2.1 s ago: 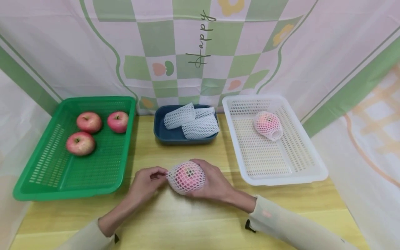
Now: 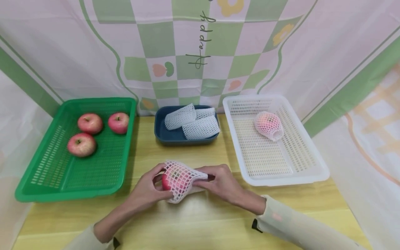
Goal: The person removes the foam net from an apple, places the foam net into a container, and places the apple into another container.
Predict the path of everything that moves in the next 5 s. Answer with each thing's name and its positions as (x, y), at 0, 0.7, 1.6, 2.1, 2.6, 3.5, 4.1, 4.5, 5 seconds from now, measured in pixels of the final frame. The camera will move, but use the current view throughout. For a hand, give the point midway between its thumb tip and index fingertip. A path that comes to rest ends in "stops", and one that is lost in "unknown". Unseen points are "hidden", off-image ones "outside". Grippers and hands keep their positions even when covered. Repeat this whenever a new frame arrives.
red apple: (176, 180) (169, 178) (147, 165) (116, 146) (105, 137) (106, 137) (112, 139) (114, 141) (115, 144)
white foam net: (183, 181) (193, 169) (198, 118) (185, 107) (177, 116) (173, 128) (173, 130) (176, 132) (176, 132)
left hand: (181, 178) (181, 176) (154, 163) (123, 143) (112, 132) (112, 131) (119, 136) (124, 138) (123, 141)
right hand: (200, 179) (215, 162) (218, 114) (207, 103) (198, 110) (191, 126) (189, 128) (193, 131) (200, 130)

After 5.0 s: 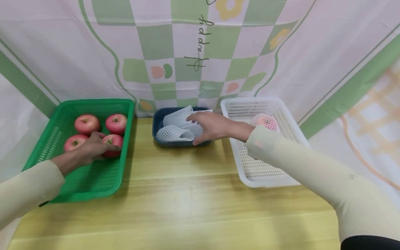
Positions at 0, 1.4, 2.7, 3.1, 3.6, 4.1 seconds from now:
left hand: (120, 142) (122, 126) (155, 143) (161, 148) (166, 155) (166, 159)
right hand: (199, 131) (255, 114) (276, 134) (274, 132) (272, 124) (269, 126)

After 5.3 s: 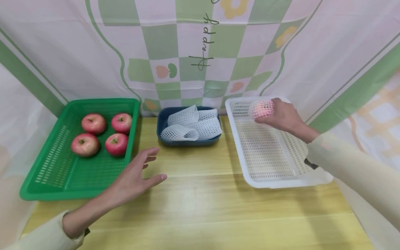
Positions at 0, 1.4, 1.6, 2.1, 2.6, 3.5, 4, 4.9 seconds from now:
red-yellow apple: (264, 110) (202, 148) (197, 158) (192, 177) stops
white foam net: (261, 110) (200, 149) (195, 159) (190, 178) stops
left hand: (171, 162) (174, 164) (174, 165) (177, 171) (177, 172) (177, 174) (177, 174) (184, 178)
right hand: (271, 113) (211, 150) (206, 159) (201, 178) (198, 180) (201, 180) (200, 178) (198, 178)

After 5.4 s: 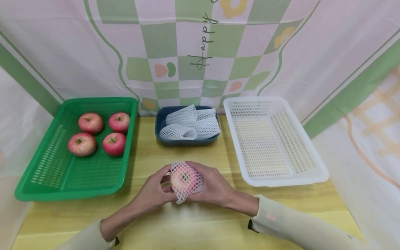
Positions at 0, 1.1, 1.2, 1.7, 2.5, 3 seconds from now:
red-yellow apple: (186, 180) (175, 178) (174, 177) (172, 179) (168, 179) (164, 178)
white foam net: (186, 182) (184, 177) (185, 177) (187, 174) (187, 128) (182, 100)
left hand: (189, 181) (183, 178) (182, 177) (184, 178) (178, 178) (173, 177)
right hand: (194, 179) (204, 177) (205, 175) (210, 167) (206, 122) (199, 97)

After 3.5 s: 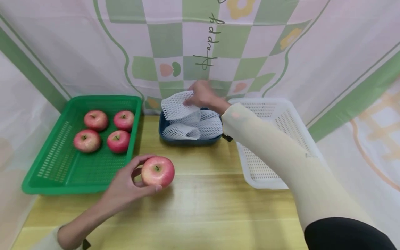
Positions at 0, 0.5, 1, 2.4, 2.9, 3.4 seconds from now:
red-yellow apple: hidden (132, 161) (109, 150) (106, 165) (110, 166) (111, 166)

